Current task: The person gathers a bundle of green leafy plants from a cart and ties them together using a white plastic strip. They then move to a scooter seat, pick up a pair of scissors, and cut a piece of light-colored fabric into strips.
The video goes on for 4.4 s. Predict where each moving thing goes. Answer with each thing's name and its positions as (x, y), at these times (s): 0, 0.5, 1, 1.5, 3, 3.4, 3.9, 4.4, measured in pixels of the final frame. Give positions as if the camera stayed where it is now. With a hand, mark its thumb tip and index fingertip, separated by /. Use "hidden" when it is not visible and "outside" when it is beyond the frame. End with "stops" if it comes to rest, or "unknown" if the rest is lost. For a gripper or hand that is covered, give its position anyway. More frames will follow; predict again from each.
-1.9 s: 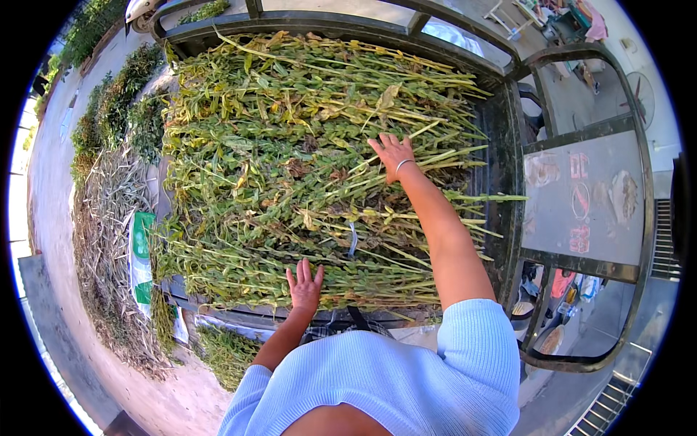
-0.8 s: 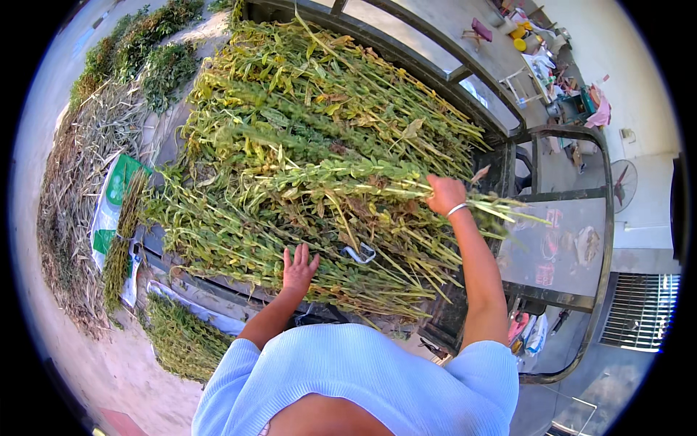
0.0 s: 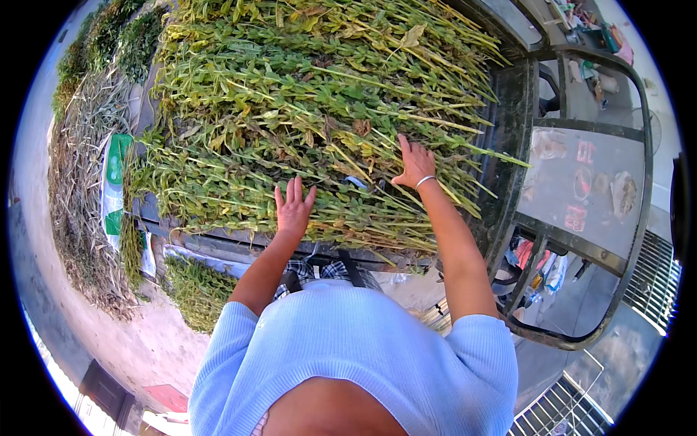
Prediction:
gathered bundle of green pod-bearing stalks: hidden (335, 152) (307, 123) (314, 163) (342, 205) (336, 219) (328, 219) (336, 220)
loose bunch of long leafy stalks: (354, 114) (373, 98) (368, 113) stops
left hand: (300, 206)/(313, 186) (348, 147)/(339, 145) (327, 137)/(334, 142) (326, 171)/(332, 175) (374, 228)/(382, 238) (384, 258)/(395, 259) (390, 274)/(396, 268) (389, 265)/(395, 271)
right hand: (393, 179)/(403, 137) (437, 133)/(451, 120) (407, 134)/(421, 102) (400, 195)/(405, 193) (423, 183)/(434, 181) (366, 192)/(367, 199) (348, 204)/(363, 204) (404, 250)/(415, 242)

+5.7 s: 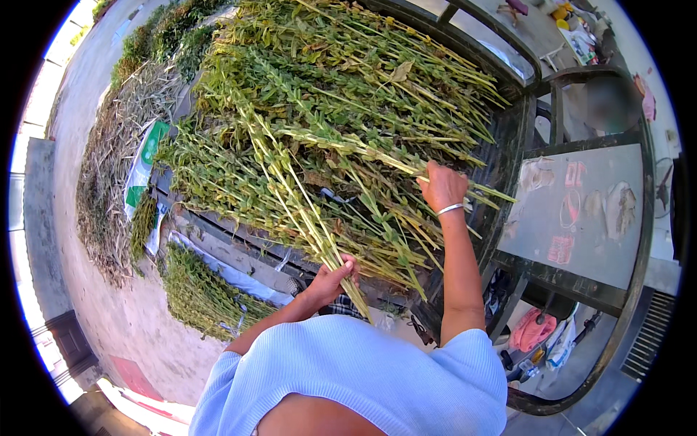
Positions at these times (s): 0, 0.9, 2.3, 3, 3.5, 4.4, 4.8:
gathered bundle of green pod-bearing stalks: (294, 202) (308, 205) (295, 207) (303, 210) (313, 214) (319, 222) (311, 207)
loose bunch of long leafy stalks: (365, 150) (385, 142) stops
left hand: (349, 264)/(354, 261) (362, 259)/(365, 259) (352, 277)/(355, 270) (355, 273)/(360, 261) (362, 269)/(368, 262) (371, 274)/(383, 272) (346, 270)/(370, 267)
right hand: (421, 180)/(434, 173) (367, 259)/(376, 262) (398, 187)/(405, 176) (375, 235)/(375, 224) (358, 223)/(359, 222) (366, 270)/(373, 260) (366, 287)/(378, 251)

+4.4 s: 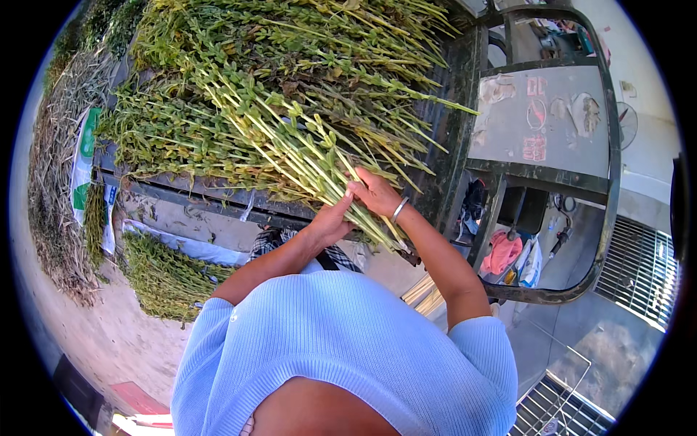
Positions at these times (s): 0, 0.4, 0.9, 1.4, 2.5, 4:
gathered bundle of green pod-bearing stalks: (289, 147) (275, 133) (253, 112) (248, 132) (287, 162) (240, 141)
left hand: (354, 194)/(364, 191) (329, 190)/(348, 189) (203, 115)/(257, 67) (239, 128)/(251, 116) (245, 136)/(251, 143) (265, 153)/(269, 138)
right hand: (348, 188)/(352, 178) (350, 209)/(356, 168) (370, 221)/(366, 167) (368, 214)/(354, 178) (329, 185)/(329, 160) (260, 112)/(264, 124)

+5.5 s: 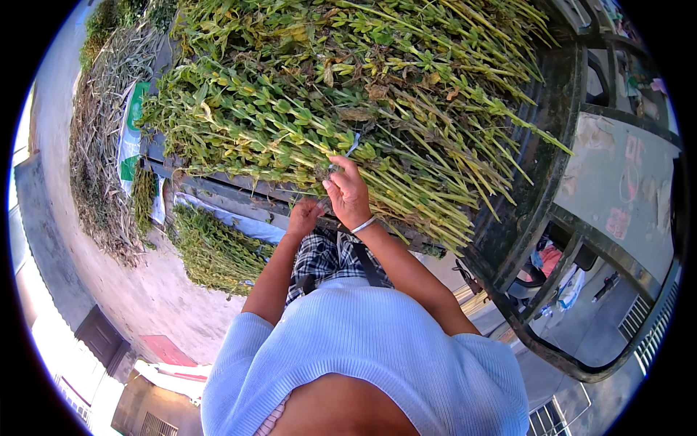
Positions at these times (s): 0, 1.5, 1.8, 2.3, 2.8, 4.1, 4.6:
gathered bundle of green pod-bearing stalks: (310, 153) (350, 74) (347, 84) (336, 88) (330, 83) stops
white plastic strip: (351, 149) (373, 70) (380, 62) (372, 65) (361, 80) (369, 82) (360, 81)
left hand: (322, 206)/(320, 213) (392, 26)/(389, 41) (398, 36)/(389, 39) (385, 58)/(363, 64) (370, 71)/(360, 77) (368, 85)/(373, 85) (354, 87)/(362, 85)
right hand: (328, 181)/(334, 180) (405, 28)/(404, 38) (408, 42)/(407, 50) (375, 62)/(367, 69) (340, 116)/(346, 117) (382, 89)/(383, 95) (348, 101)/(353, 106)

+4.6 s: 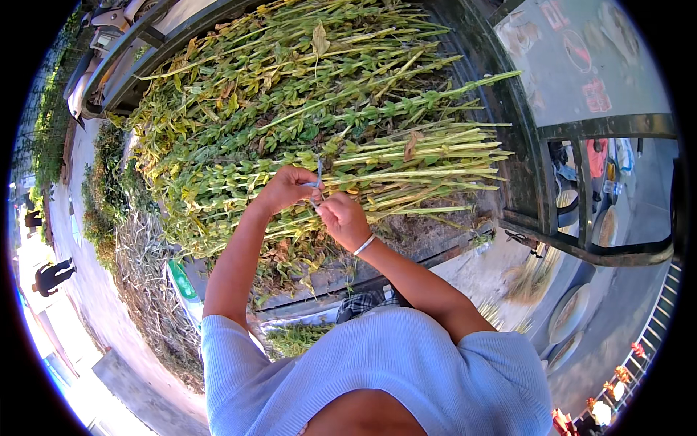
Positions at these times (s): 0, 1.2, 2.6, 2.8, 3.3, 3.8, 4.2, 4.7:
white plastic strip: (318, 185) (310, 174) (317, 174) (323, 179) (342, 172) (337, 175) (338, 180) (339, 187)
left hand: (318, 193)/(322, 187) (309, 168)/(310, 170) (317, 171)/(317, 171) (326, 172)/(326, 173) (336, 174)/(334, 178) (325, 159)/(319, 161) (343, 181)/(335, 184) (333, 212)/(331, 197)
right hand: (321, 210)/(327, 209) (482, 249)/(486, 243) (374, 209)/(368, 192) (330, 174)/(326, 168) (353, 163)/(346, 166) (354, 199)/(364, 208) (335, 194)/(347, 198) (341, 177)/(350, 193)

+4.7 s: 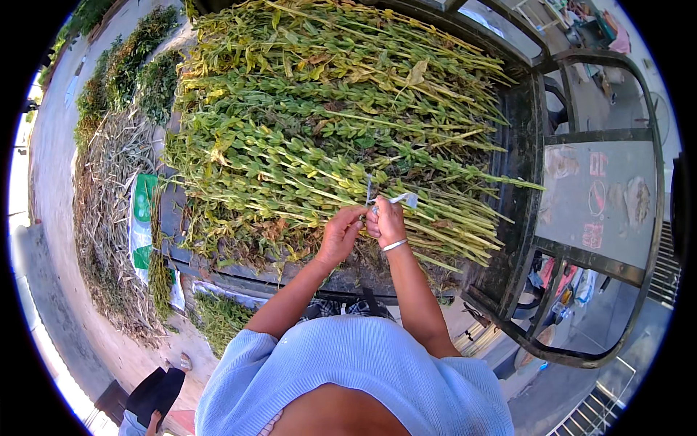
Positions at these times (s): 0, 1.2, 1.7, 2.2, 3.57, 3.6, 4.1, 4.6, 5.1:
gathered bundle of green pod-bearing stalks: (332, 194) (332, 194) (343, 195) (341, 204) (344, 188) (344, 185) (345, 179) (342, 175) (332, 168)
white plastic strip: (374, 203) (370, 202) (368, 211) (358, 201) (364, 173) (364, 176) (358, 164) (358, 164) (351, 166)
left hand: (356, 220)/(363, 207) (358, 207)/(362, 215) (368, 225)/(364, 230) (371, 228)/(368, 225) (376, 219)/(374, 214) (375, 219)/(373, 214) (370, 210)/(366, 205) (367, 201)/(362, 200) (335, 190)/(340, 195)
right hand: (379, 195)/(379, 212) (399, 206)/(406, 209) (379, 173)/(379, 195) (346, 135)/(359, 158) (354, 132)/(366, 147) (347, 136)/(361, 151) (345, 104)/(351, 120) (346, 101)/(351, 112) (348, 124)/(360, 135)

